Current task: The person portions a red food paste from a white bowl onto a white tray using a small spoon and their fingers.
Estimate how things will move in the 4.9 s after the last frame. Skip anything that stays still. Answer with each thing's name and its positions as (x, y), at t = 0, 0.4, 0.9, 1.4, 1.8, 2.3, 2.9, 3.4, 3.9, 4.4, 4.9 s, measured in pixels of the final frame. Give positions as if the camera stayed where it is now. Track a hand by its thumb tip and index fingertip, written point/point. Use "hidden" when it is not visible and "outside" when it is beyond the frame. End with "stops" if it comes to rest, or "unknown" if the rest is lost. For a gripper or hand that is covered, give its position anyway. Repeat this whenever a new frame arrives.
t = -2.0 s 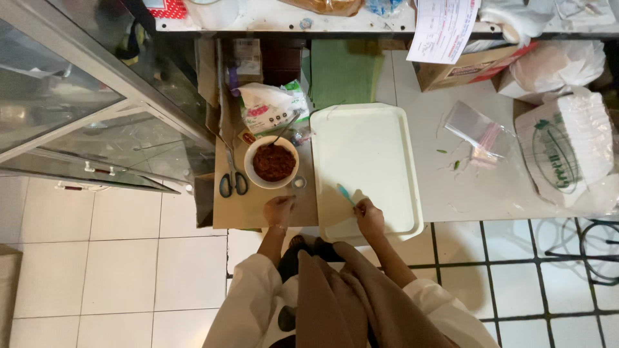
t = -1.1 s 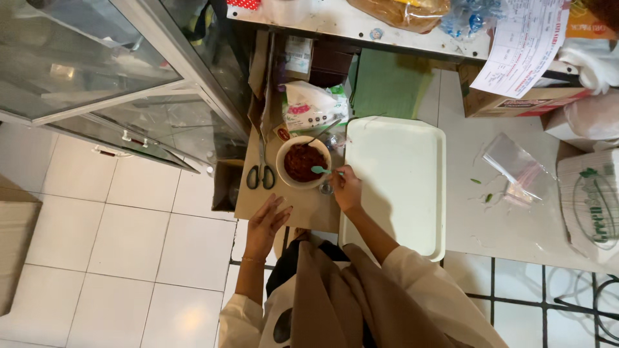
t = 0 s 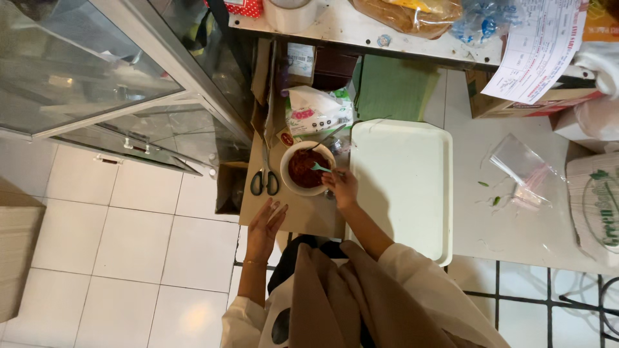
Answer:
small teal plastic spoon: (322, 168) (327, 177) (313, 194) (316, 196) (318, 198) (326, 181) (319, 172) (326, 173) (313, 196) stops
small clear plastic cup: (276, 207) (291, 191) (301, 193) (301, 195) (301, 196) (294, 197) (273, 212) (282, 203) (298, 196) stops
left hand: (269, 208)/(271, 198) (284, 191)/(287, 182) (295, 192)/(299, 182) (295, 196)/(297, 184) (296, 199)/(297, 186) (288, 200)/(288, 186) (268, 217)/(267, 205) (277, 207)/(277, 195) (292, 200)/(291, 187) (292, 201)/(289, 188) (289, 202)/(285, 189)
right hand: (333, 169)/(334, 169) (340, 176)/(340, 176) (323, 202)/(313, 198) (334, 202)/(324, 200) (332, 198)/(327, 196) (341, 184)/(337, 180) (329, 169)/(327, 171) (341, 173)/(338, 172) (328, 203)/(319, 199) stops

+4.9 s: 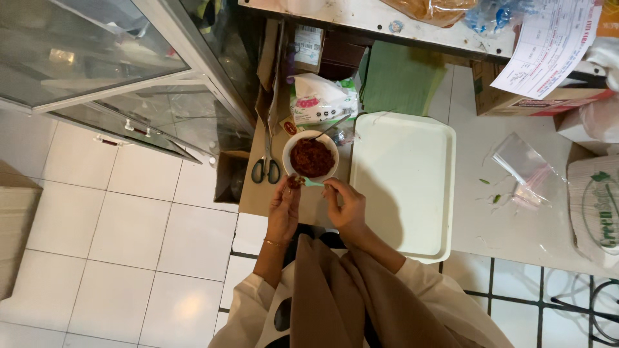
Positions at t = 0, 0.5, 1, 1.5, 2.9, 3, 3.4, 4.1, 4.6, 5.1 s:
small teal plastic spoon: (314, 184) (314, 185) (331, 162) (309, 186) (411, 198) (407, 195) (360, 170) (330, 153) (327, 155) (324, 160)
small clear plastic cup: (295, 182) (296, 187) (294, 187) (294, 187) (377, 162) stops
left hand: (290, 188)/(286, 175) (291, 191)/(289, 179) (288, 193)/(287, 180) (288, 190)/(289, 178) (333, 189)/(332, 191) (333, 190)/(333, 193) (318, 199)/(320, 198) (308, 196)/(308, 196) (294, 196)/(295, 196) (293, 192)/(293, 186)
right hand: (330, 186)/(323, 183) (328, 182)/(324, 180) (339, 166)/(334, 162) (322, 190)/(314, 187) (424, 206)/(423, 203) (419, 203)/(417, 200) (372, 171)/(369, 170) (340, 154)/(338, 152) (334, 158)/(331, 154) (329, 167)/(328, 163)

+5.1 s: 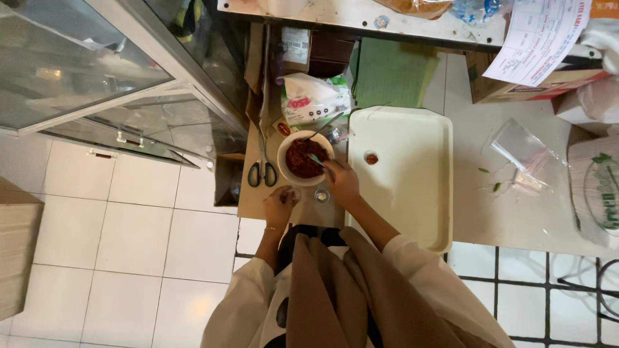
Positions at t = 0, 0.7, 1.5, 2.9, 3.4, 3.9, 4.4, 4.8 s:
small clear plastic cup: (293, 195) (307, 206) (305, 213) (301, 209) (301, 207) (297, 201) (303, 211) (302, 211)
left hand: (289, 194)/(289, 188) (300, 202)/(306, 198) (301, 208)/(303, 205) (301, 209)/(296, 200) (296, 206)/(293, 200) (299, 206)/(293, 198) (304, 211)/(299, 203) (303, 210)/(295, 205)
right hand: (323, 168)/(322, 163) (307, 204)/(308, 199) (308, 208)/(307, 206) (304, 214)/(303, 209) (309, 208)/(307, 205) (326, 199)/(326, 196) (307, 218)/(306, 215) (308, 211)/(307, 209)

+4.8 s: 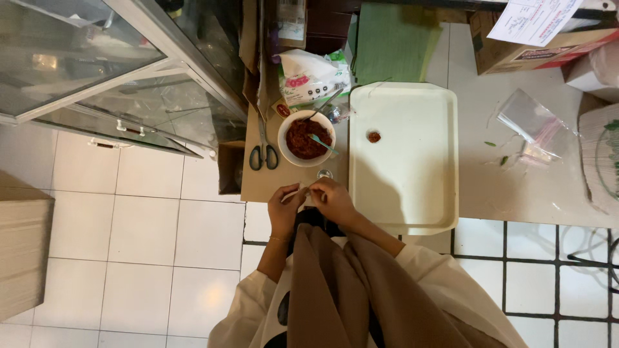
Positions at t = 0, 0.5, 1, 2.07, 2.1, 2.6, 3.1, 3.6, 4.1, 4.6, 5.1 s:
small clear plastic cup: (305, 191) (306, 191) (305, 191) (305, 189) (305, 189) (305, 191) (313, 188) (314, 190) (285, 190) (278, 190) (276, 186)
left hand: (305, 190)/(297, 186) (306, 189)/(299, 187) (307, 191)/(301, 185) (308, 194)/(302, 186) (308, 195)/(302, 186) (307, 195)/(303, 187) (314, 190)/(308, 176) (313, 190)/(310, 181) (282, 186)/(285, 179) (270, 187)/(274, 177) (279, 189)/(272, 175)
right hand: (311, 192)/(309, 190) (310, 194)/(311, 191) (313, 195)/(312, 190) (311, 194)/(310, 188) (311, 194)/(310, 188) (312, 194)/(310, 190) (323, 187)/(323, 185) (325, 190)/(324, 188) (344, 170)/(352, 154) (335, 140)/(333, 141) (334, 140)/(329, 143)

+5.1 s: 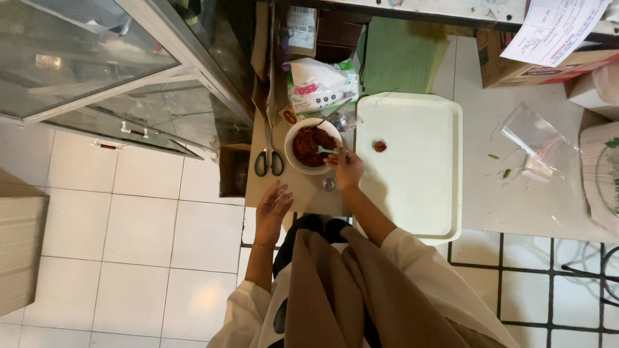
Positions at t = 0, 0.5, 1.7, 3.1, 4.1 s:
small teal plastic spoon: (327, 151) (327, 158) (320, 162) (328, 145) (314, 171)
small clear plastic cup: (282, 193) (294, 178) (299, 172) (283, 183) (299, 171)
left hand: (285, 197)/(279, 182) (290, 176)/(289, 164) (294, 178)/(292, 163) (278, 188)/(278, 177) (293, 175)/(291, 162)
right hand: (340, 148)/(335, 150) (347, 155)/(341, 156) (345, 167)/(336, 167) (344, 142)/(341, 145) (327, 174)/(321, 172)

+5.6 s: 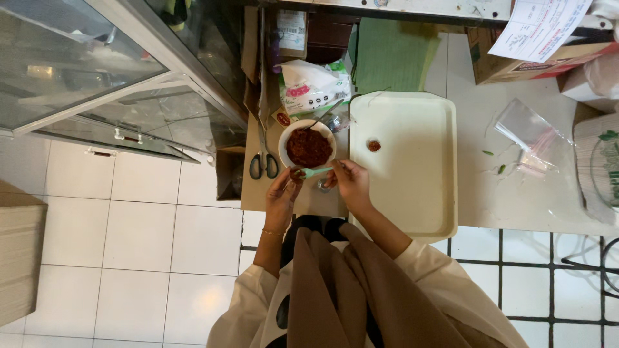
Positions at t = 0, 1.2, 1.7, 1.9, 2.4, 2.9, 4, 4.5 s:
small teal plastic spoon: (317, 171) (322, 159) (322, 159) (322, 159) (320, 158) (328, 142) (312, 170) (313, 156)
small clear plastic cup: (298, 175) (355, 178) (387, 149) stops
small clear plastic cup: (323, 185) hidden (317, 199) (319, 202) (290, 201) (280, 201) (297, 171) (292, 171)
left hand: (294, 181)/(288, 167) (332, 188)/(328, 183) (316, 198)/(315, 193) (319, 198)/(320, 195) (286, 199)/(290, 193) (272, 198)/(276, 189) (291, 175)/(290, 160) (286, 179)/(286, 165)
right hand: (333, 163)/(329, 166) (343, 186)/(346, 165) (365, 171)/(383, 167) (362, 179)/(365, 177) (329, 180)/(327, 158) (336, 143)/(333, 142) (323, 170)/(317, 167) (333, 159)/(330, 159)

